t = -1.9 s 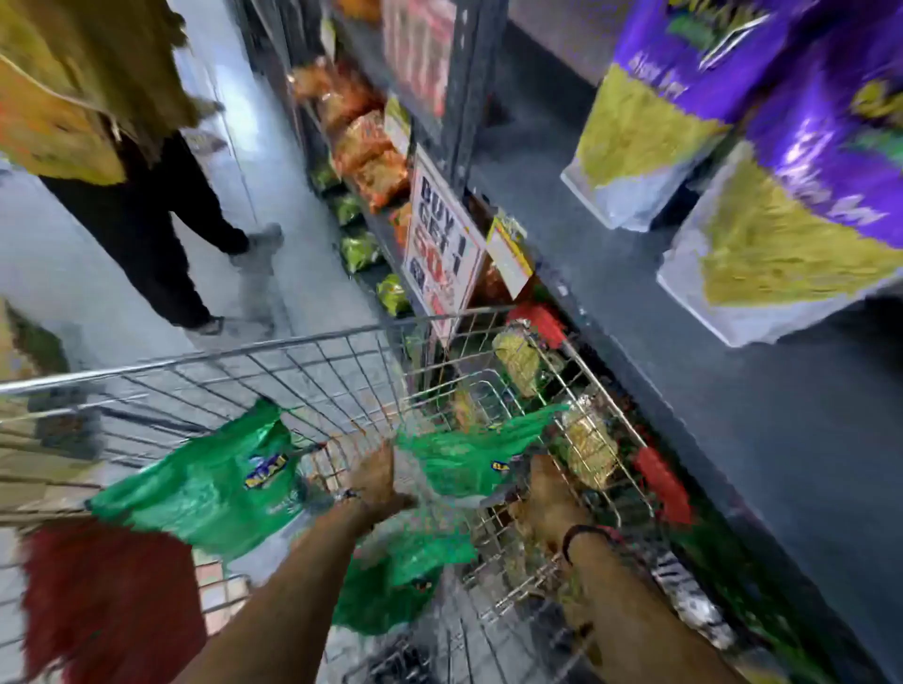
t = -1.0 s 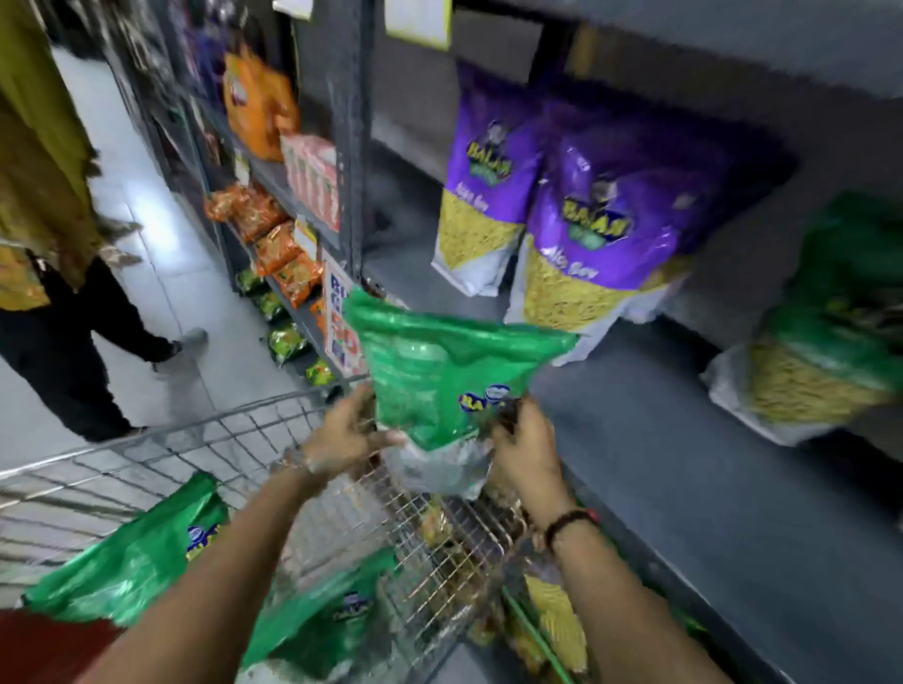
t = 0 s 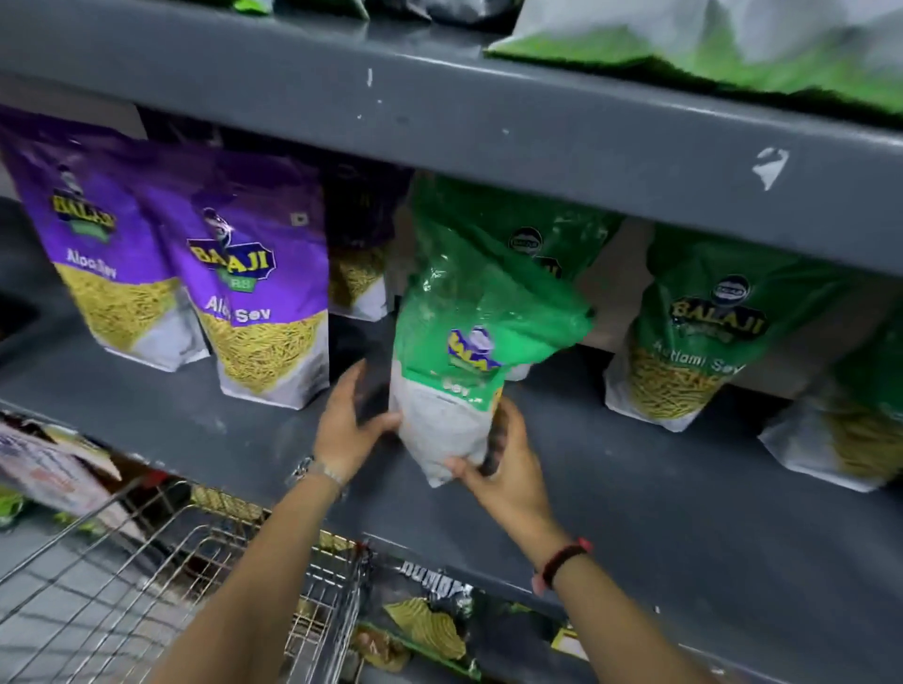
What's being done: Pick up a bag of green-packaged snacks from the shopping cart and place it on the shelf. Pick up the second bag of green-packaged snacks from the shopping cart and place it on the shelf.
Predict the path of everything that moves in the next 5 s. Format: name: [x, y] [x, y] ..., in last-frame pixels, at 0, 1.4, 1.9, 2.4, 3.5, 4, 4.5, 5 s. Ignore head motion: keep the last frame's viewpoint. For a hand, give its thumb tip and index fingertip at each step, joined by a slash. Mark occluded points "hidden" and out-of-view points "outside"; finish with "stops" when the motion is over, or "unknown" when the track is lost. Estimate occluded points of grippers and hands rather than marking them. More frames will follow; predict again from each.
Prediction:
green Balaji Ratlami Sev bag: [466, 353] [421, 338] stops
green Balaji Ratlami Sev bag: outside outside outside outside [710, 460] [696, 415] [701, 417] [671, 401]
left hand: [396, 417]/[366, 364] [358, 479]/[332, 438] unknown
right hand: [441, 461]/[475, 401] [440, 471]/[490, 425] unknown

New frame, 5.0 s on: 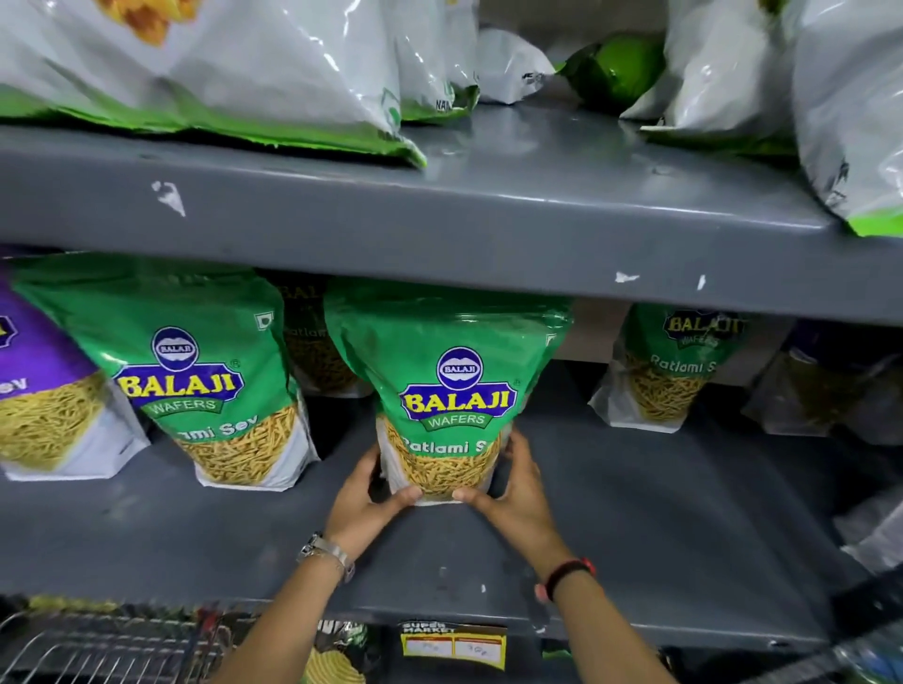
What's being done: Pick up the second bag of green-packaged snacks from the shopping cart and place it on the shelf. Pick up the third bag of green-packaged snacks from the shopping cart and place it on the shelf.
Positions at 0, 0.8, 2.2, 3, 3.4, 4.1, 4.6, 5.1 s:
green Balaji Ratlami Sev bag: outside outside outside [675, 438] [689, 436] [654, 416] [678, 411] [780, 433]
left hand: [426, 491]/[397, 440] outside outside [631, 517]/[589, 449] [576, 475]/[550, 435] [568, 499]/[562, 456] [613, 513]/[592, 457] [669, 532]/[622, 470]
right hand: [450, 492]/[489, 424] outside outside [638, 527]/[661, 466] [729, 498]/[702, 494] [690, 508]/[707, 480] [642, 528]/[674, 470] [718, 558]/[756, 526]

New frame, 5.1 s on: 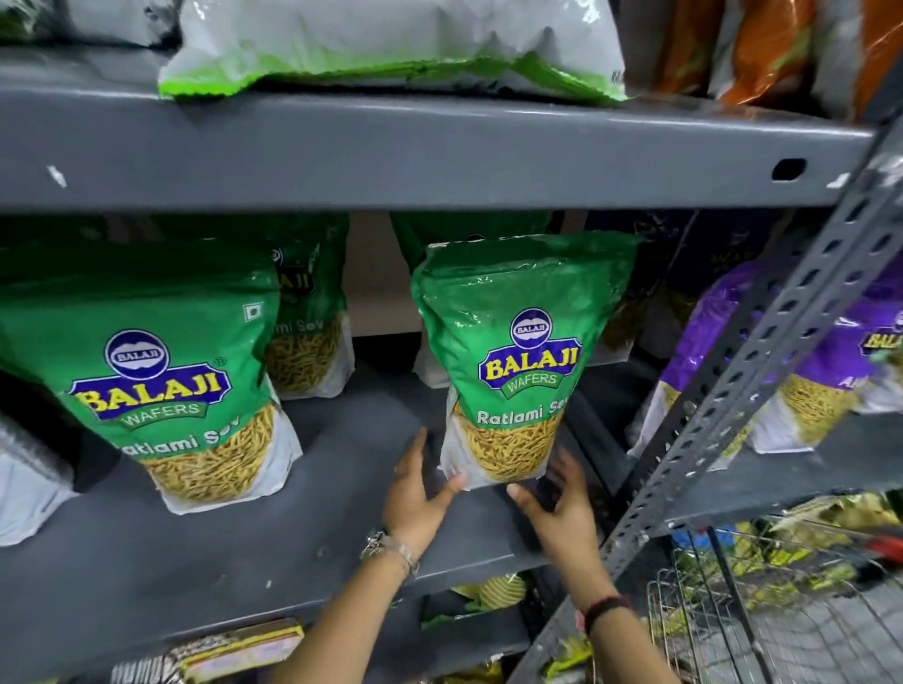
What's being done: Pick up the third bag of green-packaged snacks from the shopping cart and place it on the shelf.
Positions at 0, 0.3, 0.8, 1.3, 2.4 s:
green Balaji Ratlami Sev bag: [25, 479] [25, 479] [25, 479] [25, 479] outside
green Balaji Ratlami Sev bag: [162, 381] [162, 381] [195, 387] [249, 396] [249, 396]
left hand: [465, 475]/[425, 427] [275, 524]/[236, 519] [232, 502]/[183, 448] [239, 531]/[175, 478] [2, 564]/outside
right hand: [511, 488]/[546, 451] [384, 510]/[397, 500] [273, 492]/[288, 433] [335, 519]/[356, 494] [50, 549]/[96, 468]

